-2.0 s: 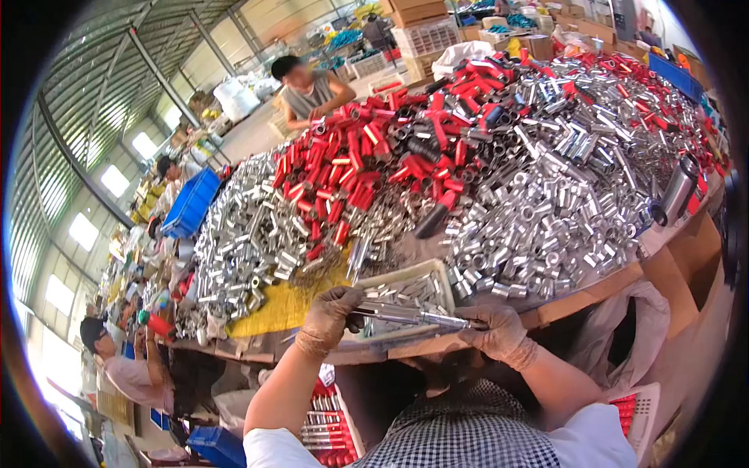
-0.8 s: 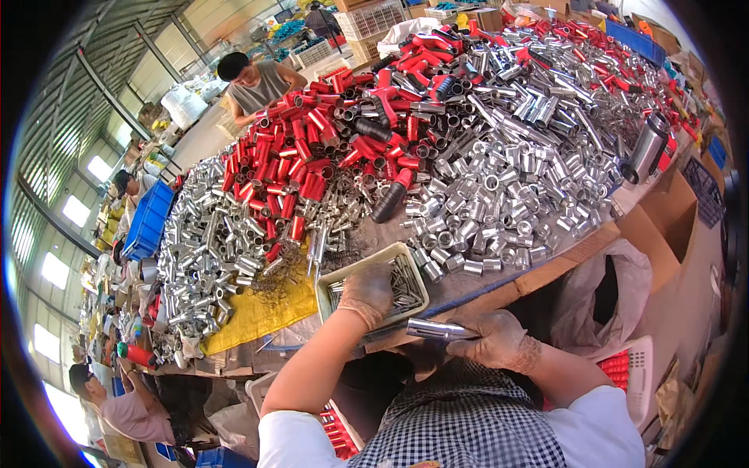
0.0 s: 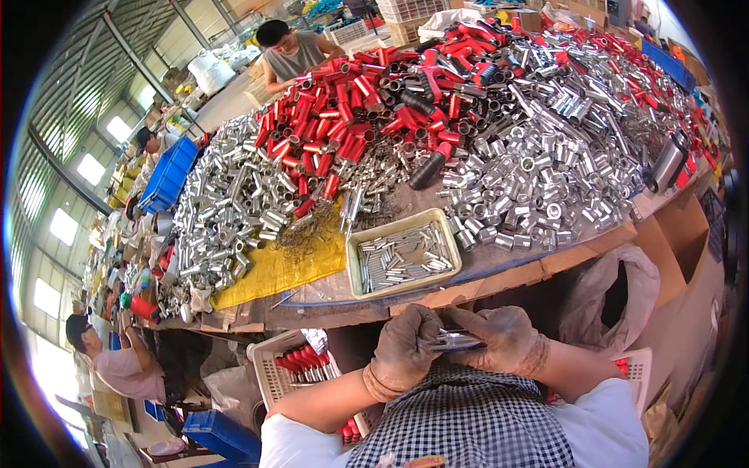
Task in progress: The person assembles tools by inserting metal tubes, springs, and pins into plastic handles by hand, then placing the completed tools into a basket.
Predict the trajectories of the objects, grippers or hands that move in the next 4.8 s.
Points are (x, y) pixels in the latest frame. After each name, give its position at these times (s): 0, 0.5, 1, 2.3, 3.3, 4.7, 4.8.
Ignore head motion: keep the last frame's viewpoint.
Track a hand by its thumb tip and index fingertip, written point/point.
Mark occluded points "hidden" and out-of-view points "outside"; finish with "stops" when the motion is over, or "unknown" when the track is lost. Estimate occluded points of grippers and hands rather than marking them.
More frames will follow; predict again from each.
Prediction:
chrome metal tube assembly: (454, 340) (456, 346) (467, 350) (451, 344) stops
left hand: (435, 321)/(433, 324) (440, 364)/(434, 351) (458, 357)/(452, 347) (432, 350)/(427, 337) (434, 359)/(433, 350) (434, 361)/(428, 353) (442, 362)/(434, 356)
right hand: (456, 357)/(452, 320) (453, 364)/(454, 330) (458, 368)/(460, 339) (460, 360)/(461, 328) (452, 372)/(454, 346) (453, 363)/(451, 339) (455, 366)/(450, 341)

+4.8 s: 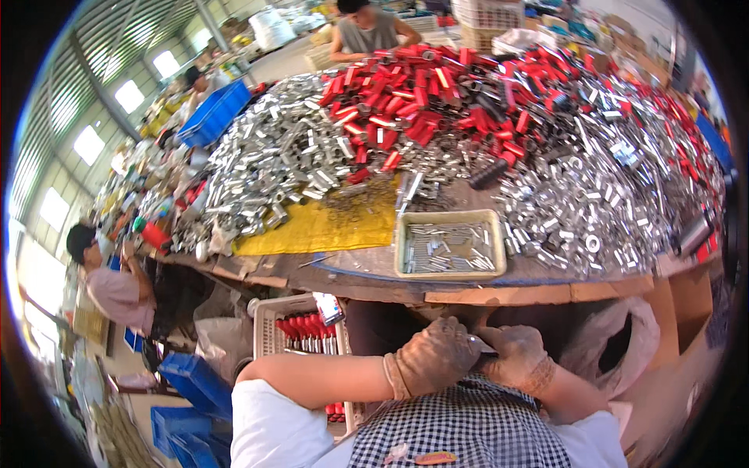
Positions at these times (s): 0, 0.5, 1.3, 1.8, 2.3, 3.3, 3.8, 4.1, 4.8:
chrome metal tube assembly: (480, 345) (486, 348) (480, 359) (483, 355) (478, 356) (466, 358) (444, 351) (446, 351) (450, 357)
left hand: (465, 356)/(459, 349) (463, 350)/(460, 343) (466, 370)/(462, 359) (467, 358)/(467, 348) (467, 351)/(465, 342) (455, 346)/(452, 338) (416, 320)/(412, 328) (409, 318)/(404, 327) (439, 328)/(442, 326)
right hand: (475, 363)/(478, 338) (469, 362)/(477, 342) (466, 376)/(474, 352) (468, 375)/(476, 351) (470, 372)/(473, 344) (475, 364)/(466, 356) (484, 357)/(474, 339) (481, 362)/(476, 344) (456, 377)/(454, 349)

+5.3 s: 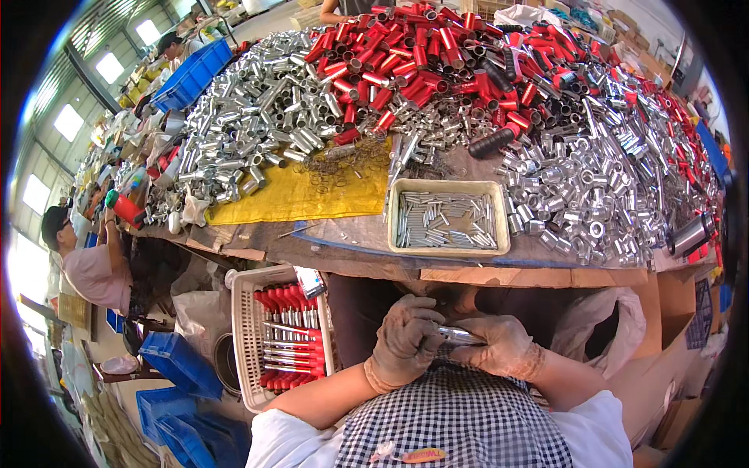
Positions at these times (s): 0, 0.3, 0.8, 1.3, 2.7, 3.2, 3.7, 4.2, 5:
chrome metal tube assembly: (456, 336) (464, 343) (466, 351) (470, 353) (466, 332) (467, 330) (476, 324) (495, 234) (495, 233)
left hand: (447, 336)/(436, 331) (445, 349)/(442, 334) (456, 368)/(453, 350) (456, 366)/(456, 346) (451, 345)/(456, 324) (456, 340)/(466, 316) (466, 336)/(471, 315) (412, 186)/(396, 168) (422, 98)/(420, 88)
right hand: (454, 358)/(454, 331) (456, 358)/(457, 334) (462, 366)/(457, 330) (481, 367)/(474, 346) (487, 351)/(471, 317) (490, 347)/(474, 320) (493, 341)/(480, 310) (524, 268)/(492, 252) (504, 267)/(490, 248)

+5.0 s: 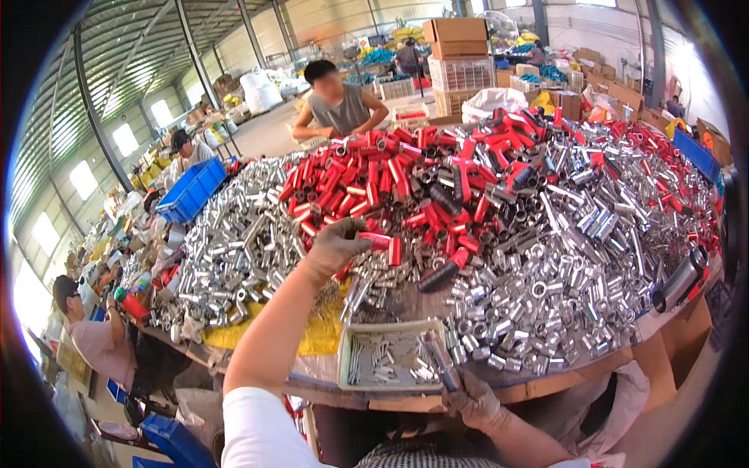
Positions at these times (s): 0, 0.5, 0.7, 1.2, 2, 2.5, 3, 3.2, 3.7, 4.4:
chrome metal tube assembly: (442, 363) (385, 433) (391, 439) (365, 439) (325, 423) (354, 435) (373, 442) (377, 442) (373, 442) (345, 428)
red cylindrical sleeve: (374, 241) (335, 415) (339, 422) (349, 416) (301, 385) (331, 400) (350, 414) (356, 412) stops
left hand: (367, 246)/(367, 235) (331, 418)/(336, 390) (329, 426)/(336, 393) (329, 424)/(341, 381) (302, 403)/(320, 384) (337, 423)/(346, 399) (359, 435)/(348, 392) (363, 440)/(360, 399) (353, 439)/(379, 417) (360, 430)/(370, 406)
right hand: (448, 394)/(441, 374) (412, 456)/(397, 433) (411, 465)/(401, 448) (374, 457)/(377, 439) (328, 435)/(336, 418) (356, 442)/(358, 440) (377, 453)/(384, 453) (380, 457)/(386, 453) (377, 452)/(374, 432) (403, 306)/(409, 297)

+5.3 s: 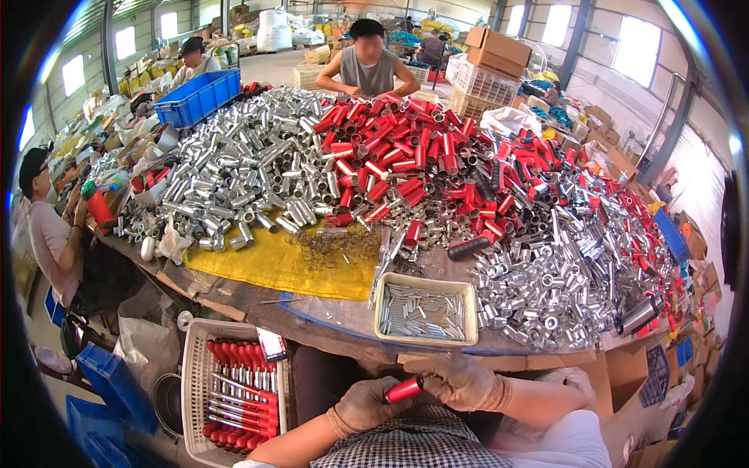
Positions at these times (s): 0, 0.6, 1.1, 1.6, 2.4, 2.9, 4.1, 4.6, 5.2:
red cylindrical sleeve: (404, 390) (392, 379) (392, 379) (395, 387) (397, 389) (399, 393) (405, 393) (397, 394) (397, 395)
coil spring: (427, 377) (418, 363) (417, 363) (418, 371) (421, 374) (423, 377) (428, 376) (419, 377) (419, 377)
right hand: (422, 388)/(409, 364) (441, 271)/(433, 255) (434, 271)/(430, 244) (428, 268)/(422, 249) (416, 271)/(423, 251) (413, 272)/(420, 254) (401, 259)/(407, 252) (424, 271)/(417, 259) (436, 276)/(416, 254)

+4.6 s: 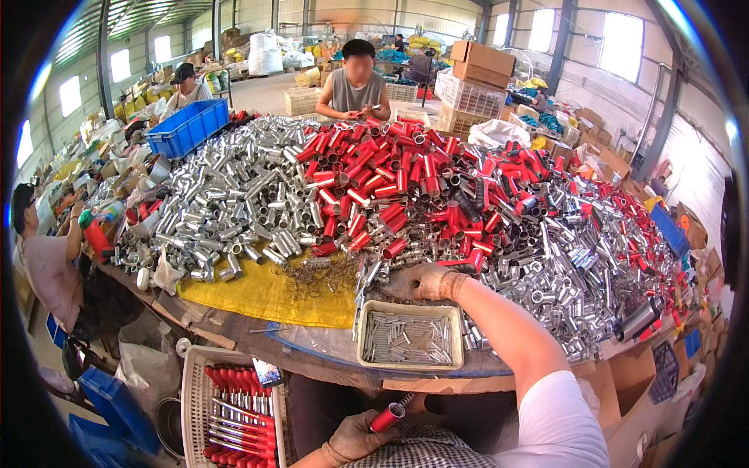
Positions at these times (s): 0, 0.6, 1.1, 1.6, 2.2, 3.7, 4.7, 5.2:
red cylindrical sleeve: (386, 418) (386, 418) (387, 420) (384, 433) (358, 432) (374, 413) (388, 426) (383, 423)
coil spring: (407, 400) (408, 400) (408, 401) (406, 414) (371, 412) (390, 395) (412, 408) (406, 407)
small metal insert: hidden hidden hidden hidden (403, 426) hidden (433, 403) hidden
left hand: (397, 435)/(392, 427) (396, 433)/(389, 427) (398, 434)/(389, 428) (396, 449)/(389, 442) (372, 447)/(367, 437) (385, 428)/(380, 423) (395, 439)/(387, 435) (395, 439)/(389, 431)
right hand: (410, 295)/(403, 283) (422, 299)/(401, 279) (418, 302)/(410, 295) (421, 286)/(421, 277) (404, 435)/(403, 432) (429, 260)/(431, 254) (422, 406)/(421, 405) (463, 346)/(464, 334)

